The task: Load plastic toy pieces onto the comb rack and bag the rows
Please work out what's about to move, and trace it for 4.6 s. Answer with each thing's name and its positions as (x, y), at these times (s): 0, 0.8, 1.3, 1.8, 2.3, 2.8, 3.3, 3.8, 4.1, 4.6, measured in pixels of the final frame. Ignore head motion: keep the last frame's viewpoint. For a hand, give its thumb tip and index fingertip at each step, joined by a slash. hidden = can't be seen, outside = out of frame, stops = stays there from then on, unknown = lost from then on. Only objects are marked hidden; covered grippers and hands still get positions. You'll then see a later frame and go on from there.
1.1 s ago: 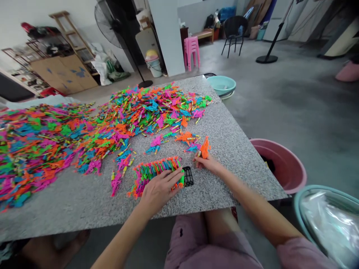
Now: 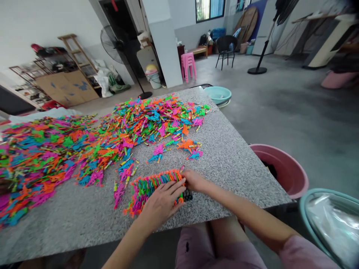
orange plastic toy gun: (186, 145) (186, 145) (192, 151) (188, 186) hidden hidden hidden hidden hidden hidden
magenta plastic toy gun: (196, 155) (196, 155) (196, 155) (196, 155) (196, 155) (197, 160) (181, 172) hidden hidden hidden
blue plastic toy gun: hidden hidden hidden hidden hidden (183, 151) (183, 151) (183, 151) (188, 159) (200, 170)
left hand: (184, 201)/(188, 188) (118, 158)/(118, 159) (190, 207)/(191, 192) (181, 194)/(186, 188) (183, 192)/(186, 185) stops
right hand: (183, 180)/(178, 180) (191, 145)/(188, 143) (194, 167)/(194, 167) (188, 193)/(185, 192) (199, 155)/(195, 153) (191, 169)/(189, 167) (180, 178)/(179, 177) (190, 161)/(189, 161) (184, 153)/(182, 155) (198, 175)/(199, 171)

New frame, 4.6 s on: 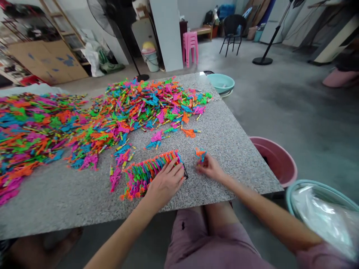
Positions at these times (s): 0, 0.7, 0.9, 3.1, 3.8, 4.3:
black comb rack loaded with colorful toys: (154, 175) (152, 175) (150, 174) (162, 179) (195, 191) (196, 180)
blue plastic toy gun: (201, 157) (181, 167) (180, 162) hidden hidden hidden
orange plastic toy gun: (190, 133) (190, 133) (188, 131) (189, 164) hidden hidden
left hand: (184, 177)/(186, 170) (185, 178)/(187, 169) (183, 177)/(186, 170) (189, 190)/(193, 176) (172, 165)/(167, 157) (77, 145)/(68, 140)
right hand: (197, 163)/(198, 159) (190, 170)/(187, 167) (197, 136)/(193, 135) (188, 169)/(188, 170) (224, 196)/(225, 179) (235, 188)/(236, 178)

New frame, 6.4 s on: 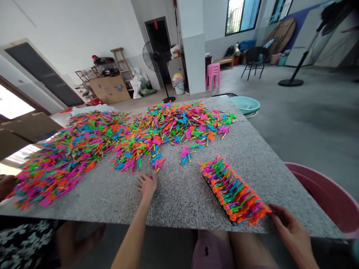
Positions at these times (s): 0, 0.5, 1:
bunch of magenta and blue toy guns: (157, 162) (172, 159) (183, 156)
right hand: (272, 214)/(270, 207) (276, 216)/(270, 208) (285, 214)/(285, 207)

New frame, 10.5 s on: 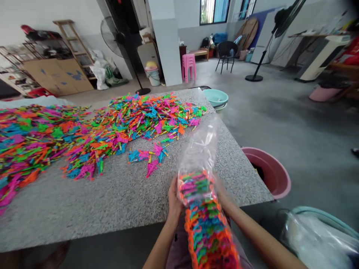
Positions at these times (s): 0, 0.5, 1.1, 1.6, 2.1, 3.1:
black comb rack loaded with colorful toys: (206, 222) (213, 256) (213, 245) (215, 238) (217, 251) (226, 264)
clear plastic bag: (200, 155) (214, 177) (210, 185) (211, 181) (214, 197) (221, 233)
left hand: (184, 183)/(183, 177) (192, 196)/(193, 195) (184, 226)/(187, 221) (190, 228)/(192, 224) (191, 256)/(196, 256) outside

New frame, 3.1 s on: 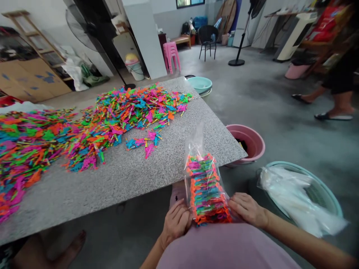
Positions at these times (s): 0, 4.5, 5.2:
left hand: (188, 213)/(191, 218) (166, 138)/(154, 135) (169, 136)/(161, 129)

